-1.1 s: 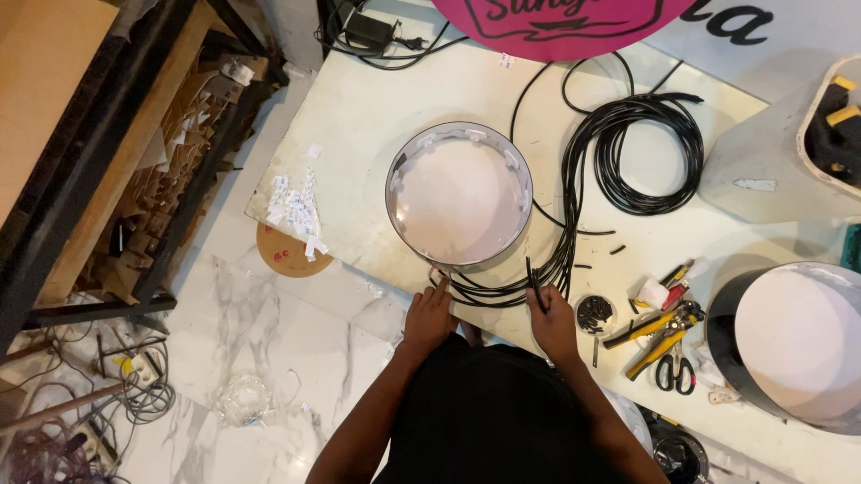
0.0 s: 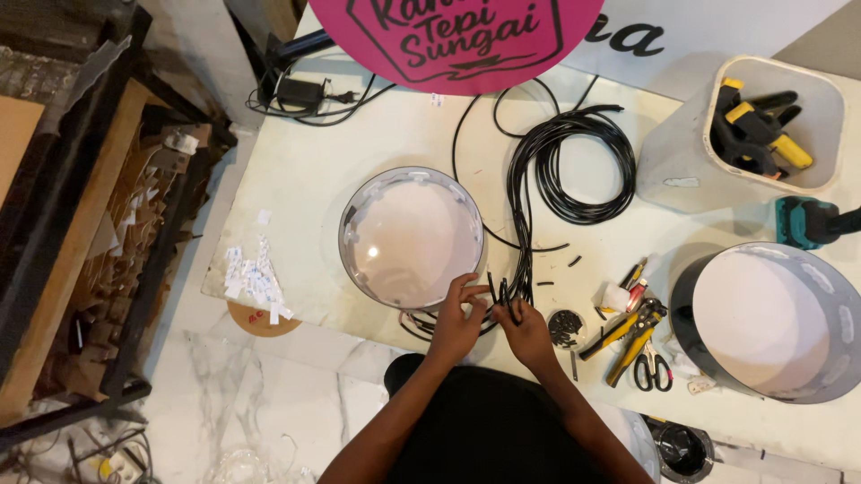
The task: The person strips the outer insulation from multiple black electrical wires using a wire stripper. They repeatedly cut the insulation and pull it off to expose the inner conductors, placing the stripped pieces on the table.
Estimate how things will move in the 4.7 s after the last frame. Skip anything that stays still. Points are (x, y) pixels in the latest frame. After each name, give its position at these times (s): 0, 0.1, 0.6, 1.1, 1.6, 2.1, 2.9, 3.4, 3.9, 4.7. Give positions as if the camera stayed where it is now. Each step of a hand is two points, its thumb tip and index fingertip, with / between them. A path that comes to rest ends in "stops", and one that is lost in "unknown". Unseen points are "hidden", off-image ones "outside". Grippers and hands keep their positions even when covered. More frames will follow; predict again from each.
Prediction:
black electrical wires: (518, 285) (518, 282) (528, 269) (542, 265) (550, 274) (557, 273) (556, 268) (557, 267) (552, 269) (556, 255)
small metal cutter blade: (510, 309) (511, 306) (545, 282) (606, 287) (584, 287) (583, 297) (573, 294) (564, 291) stops
left hand: (481, 300)/(477, 275) (483, 299)/(477, 273) (519, 276)/(519, 282) (552, 285)/(555, 286) (559, 290)/(553, 287) (568, 294)/(565, 285) (558, 290)/(557, 286) (551, 285)/(544, 295) (556, 281)/(561, 294) (553, 273)/(560, 285)
right hand: (496, 305)/(520, 320) (500, 303)/(522, 318) (520, 300)/(535, 300) (561, 288)/(592, 311) (583, 299)/(567, 297) (581, 308)/(585, 305) (575, 309)/(579, 312) (566, 299)/(569, 308) (561, 284)/(563, 285) (562, 284)/(567, 301)

